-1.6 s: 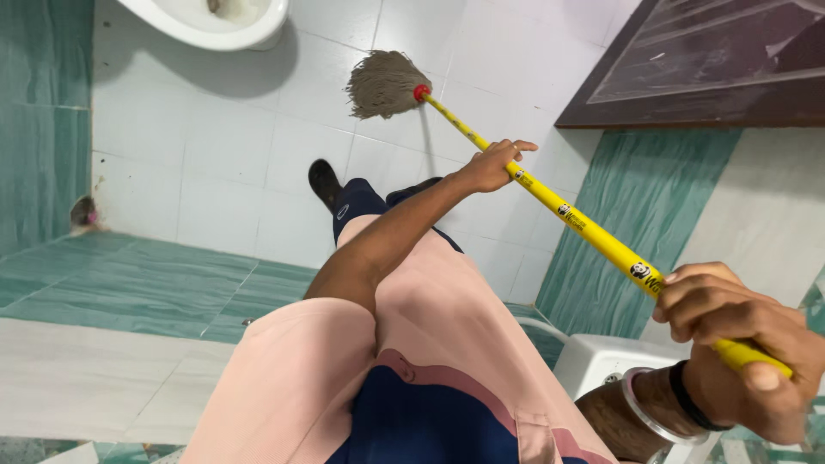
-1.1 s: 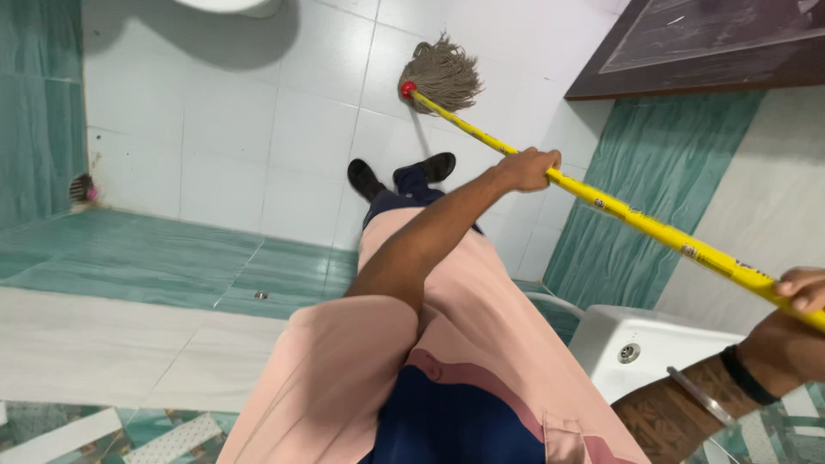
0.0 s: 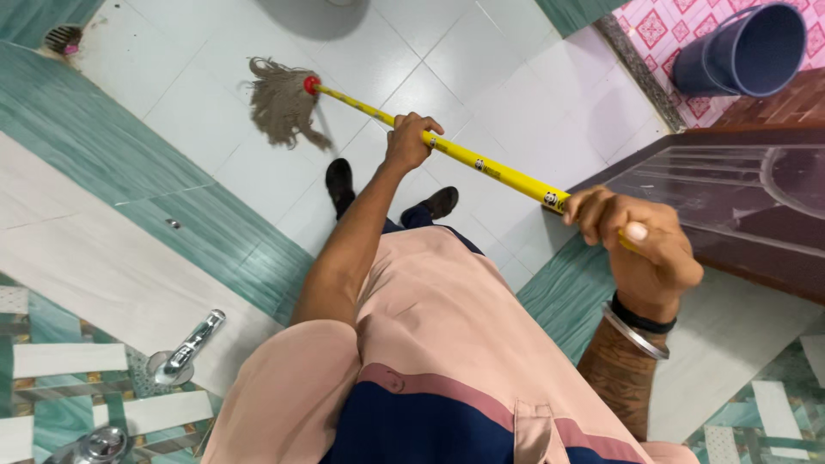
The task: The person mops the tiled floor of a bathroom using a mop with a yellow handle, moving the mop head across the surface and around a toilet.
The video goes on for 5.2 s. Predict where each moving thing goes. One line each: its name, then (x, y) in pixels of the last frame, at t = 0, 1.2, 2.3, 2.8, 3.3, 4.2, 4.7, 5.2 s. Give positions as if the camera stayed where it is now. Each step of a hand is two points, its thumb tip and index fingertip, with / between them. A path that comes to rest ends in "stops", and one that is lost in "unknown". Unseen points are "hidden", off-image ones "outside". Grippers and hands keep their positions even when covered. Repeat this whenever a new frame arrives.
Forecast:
string mop with yellow handle: (384, 117) (336, 114) outside (472, 35) (311, 117) outside outside (449, 141)
left hand: (428, 145)/(440, 134) (416, 119)/(405, 115) outside (558, 42)/(562, 32) (374, 73)/(364, 77) outside outside (459, 108)/(453, 101)
right hand: (638, 237)/(610, 255) (567, 160)/(538, 163) outside outside outside outside outside outside

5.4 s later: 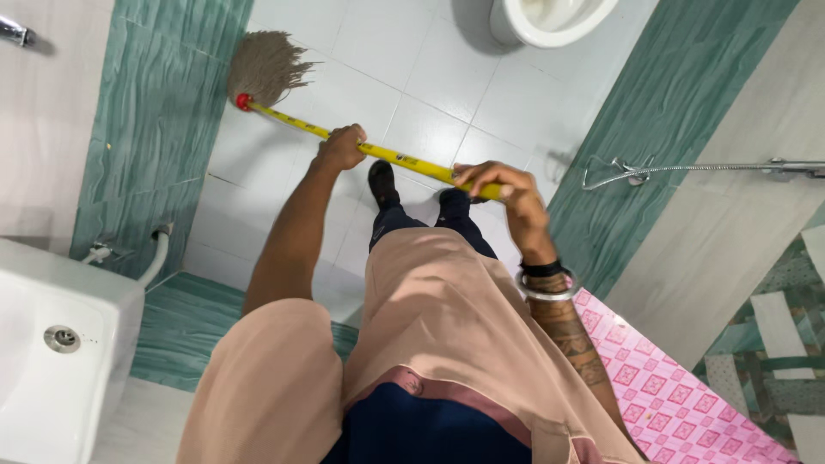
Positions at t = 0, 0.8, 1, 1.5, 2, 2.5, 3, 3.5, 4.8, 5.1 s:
string mop with yellow handle: (316, 130) (653, 158) (649, 185) (460, 176) (289, 153) (416, 122) (607, 262) (587, 258) (442, 235) (351, 215)
left hand: (356, 153)/(358, 139) (632, 211)/(641, 200) (628, 240)/(632, 233) (507, 231)/(510, 218) (341, 185)/(344, 175) (437, 145)/(448, 136) (549, 294)/(567, 298) (523, 288)/(524, 295) (352, 230)/(366, 238) (277, 195)/(287, 201)
right hand: (507, 188)/(471, 193) outside outside/(800, 397) (723, 355)/(681, 335) (452, 265)/(442, 275) (556, 323)/(556, 320) outside outside (223, 291)/(214, 270) outside/(14, 153)

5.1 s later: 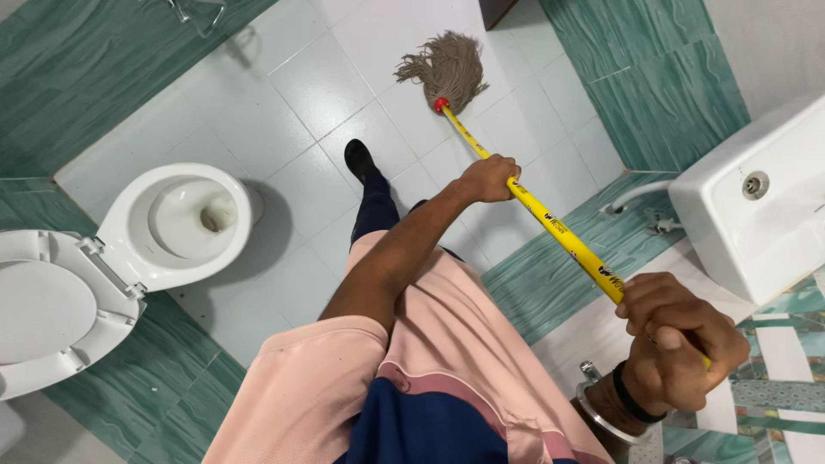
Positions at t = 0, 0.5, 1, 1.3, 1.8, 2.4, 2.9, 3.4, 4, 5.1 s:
string mop with yellow handle: (480, 150) (391, 167) (361, 144) (441, 44) (558, 157) (544, 205) (401, 162) (507, 182) (568, 240) (317, 181)
left hand: (515, 194)/(512, 184) (441, 188)/(434, 179) (409, 171)/(414, 166) (477, 107)/(482, 100) (530, 226)/(537, 226) (531, 256)/(536, 250) (409, 182)/(408, 165) (495, 210)/(508, 200) (526, 287)/(534, 290) (347, 212)/(361, 217)
right hand: (664, 337)/(650, 332) (662, 201)/(630, 194) (616, 114)/(582, 161) (669, 153)/(634, 187) (693, 417)/(632, 396) outside/(679, 447) (582, 266)/(545, 256) (707, 375)/(662, 369) outside (433, 390)/(408, 392)

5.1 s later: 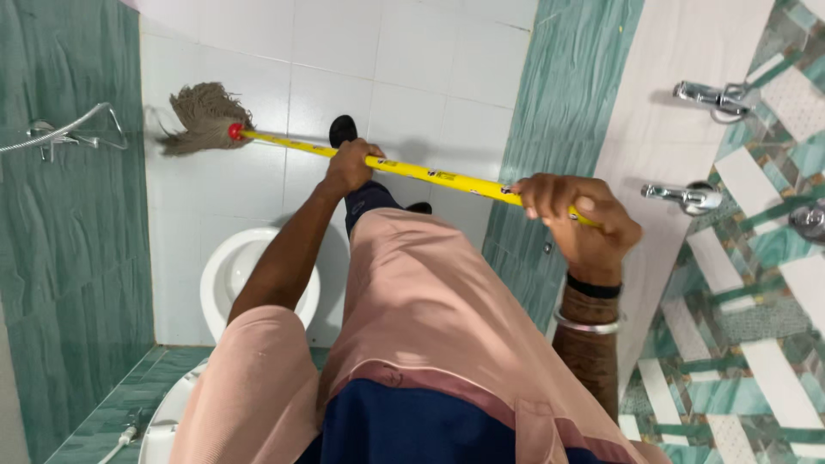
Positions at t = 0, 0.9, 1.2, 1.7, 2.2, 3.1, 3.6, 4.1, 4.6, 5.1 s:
string mop with yellow handle: (322, 151) (486, 197) (369, 93) (254, 44) (455, 186) (447, 140) outside (473, 237) (379, 364) (379, 272)
left hand: (366, 165)/(380, 159) (483, 247)/(495, 244) (385, 155)/(395, 148) (296, 118)/(306, 98) (437, 227)/(451, 218) (385, 198)/(395, 198) (393, 21)/(403, 26) (423, 221)/(421, 228) (321, 327)/(329, 333) (312, 310)/(328, 314)
right hand: (587, 202)/(564, 226) outside/(631, 443) (554, 298)/(525, 272) (394, 220)/(370, 224) (403, 450)/(392, 425) (381, 429)/(382, 381) (445, 126)/(430, 123) (416, 355)/(405, 359) outside/(213, 436) outside

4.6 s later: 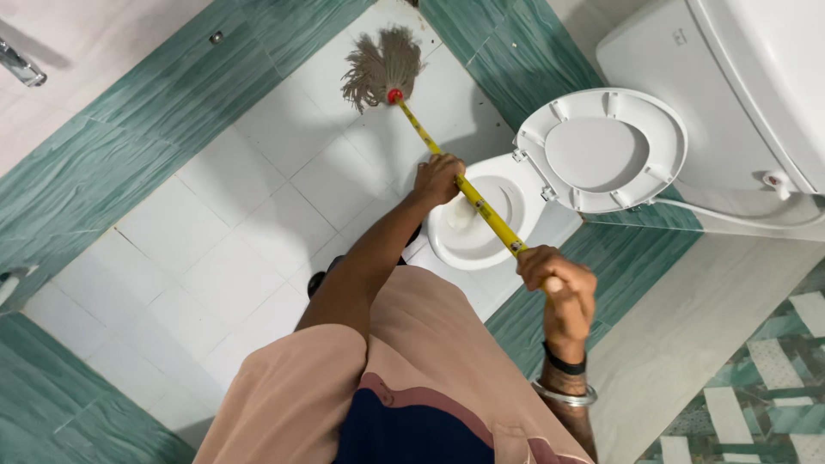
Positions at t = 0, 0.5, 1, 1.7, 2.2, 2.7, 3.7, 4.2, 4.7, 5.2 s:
string mop with yellow handle: (433, 148) (370, 220) (139, 413) (327, 354) (460, 276) (391, 386) outside (314, 403) (392, 227) (306, 205)
left hand: (460, 186)/(460, 174) (446, 219)/(442, 201) (218, 319)/(205, 321) (383, 308)/(387, 298) (451, 273)/(446, 265) (425, 329)/(413, 321) (278, 405)/(269, 402) (385, 335)/(388, 328) (441, 231)/(442, 228) (391, 215)/(392, 204)
right hand: (553, 282)/(534, 287) (687, 222)/(618, 228) (126, 367)/(160, 369) (509, 423)/(493, 427) (389, 440)/(417, 420) outside outside outside/(518, 461) (481, 410)/(496, 408) (589, 230)/(537, 245)

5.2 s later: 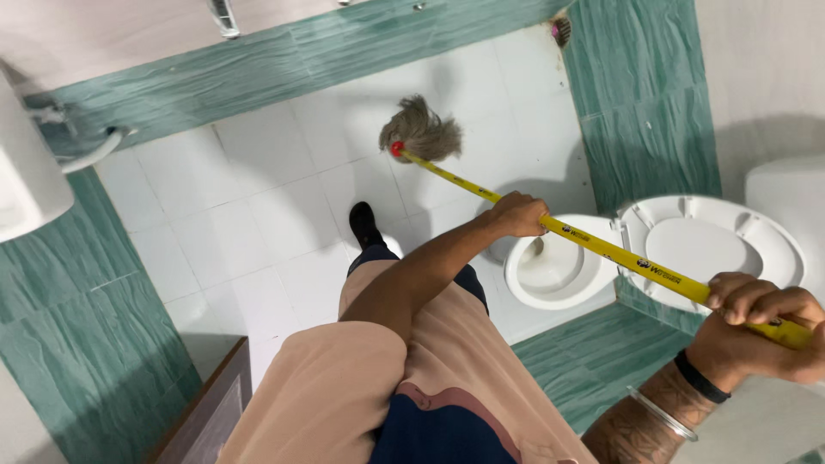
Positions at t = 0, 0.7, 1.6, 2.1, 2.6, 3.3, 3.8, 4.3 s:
string mop with yellow handle: (487, 195) (262, 224) (480, 207) (445, 329) (346, 318) (371, 270) (241, 302) (427, 168)
left hand: (543, 234)/(543, 224) (325, 193)/(324, 190) (551, 151)/(538, 145) unknown
right hand: outside/(749, 328) (428, 176)/(415, 202) (635, 128)/(612, 100) (676, 231)/(649, 136) (369, 456)/(333, 357) (556, 345)/(548, 312) (348, 342)/(360, 342) (707, 284)/(634, 268)

